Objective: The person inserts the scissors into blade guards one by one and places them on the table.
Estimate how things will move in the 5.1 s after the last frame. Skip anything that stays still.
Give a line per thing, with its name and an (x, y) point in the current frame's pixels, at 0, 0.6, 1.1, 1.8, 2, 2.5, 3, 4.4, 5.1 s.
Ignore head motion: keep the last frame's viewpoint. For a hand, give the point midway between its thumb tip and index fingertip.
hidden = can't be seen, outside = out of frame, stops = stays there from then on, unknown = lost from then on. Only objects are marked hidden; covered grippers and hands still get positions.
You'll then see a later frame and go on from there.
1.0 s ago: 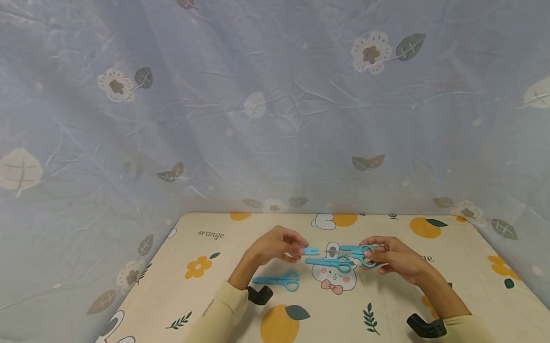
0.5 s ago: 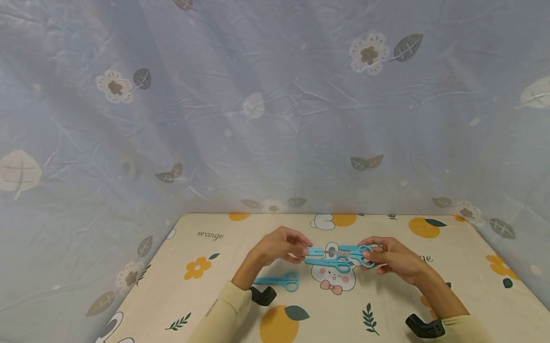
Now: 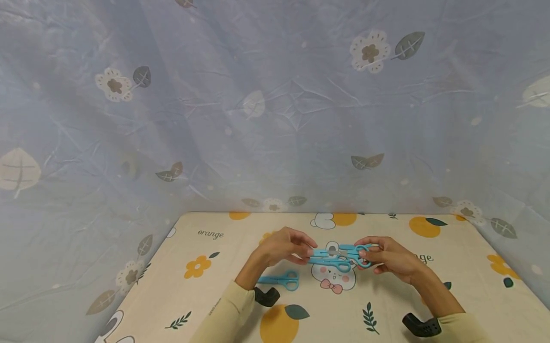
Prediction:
light blue scissors: (353, 254) (348, 255) (345, 256) (343, 257) (342, 257) (342, 257) (341, 258) stops
light blue blade guard: (318, 253) (319, 254) (319, 255) (321, 256) (321, 256) (323, 257) (324, 258) (327, 261) (328, 261)
left hand: (313, 250) (313, 251) (314, 251) (316, 252) (316, 252) (319, 252) (319, 254) (322, 256) (324, 258)
right hand: (356, 248) (351, 249) (347, 250) (345, 250) (344, 249) (343, 250) (342, 251) stops

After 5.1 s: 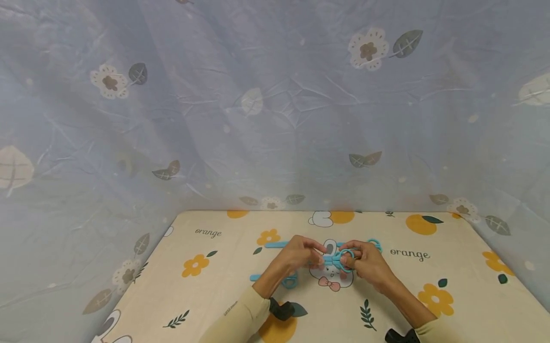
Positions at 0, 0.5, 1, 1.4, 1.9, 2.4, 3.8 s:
light blue scissors: (337, 259) (336, 263) (337, 263) (338, 263) (343, 273) (350, 276) (370, 287)
light blue blade guard: (326, 259) (326, 262) (327, 262) (327, 262) (329, 273) (331, 274) (348, 284)
left hand: (322, 256) (323, 261) (326, 261) (326, 262) (324, 269) (321, 272) (298, 262)
right hand: (338, 253) (336, 257) (336, 259) (338, 260) (343, 265) (355, 268) (375, 276)

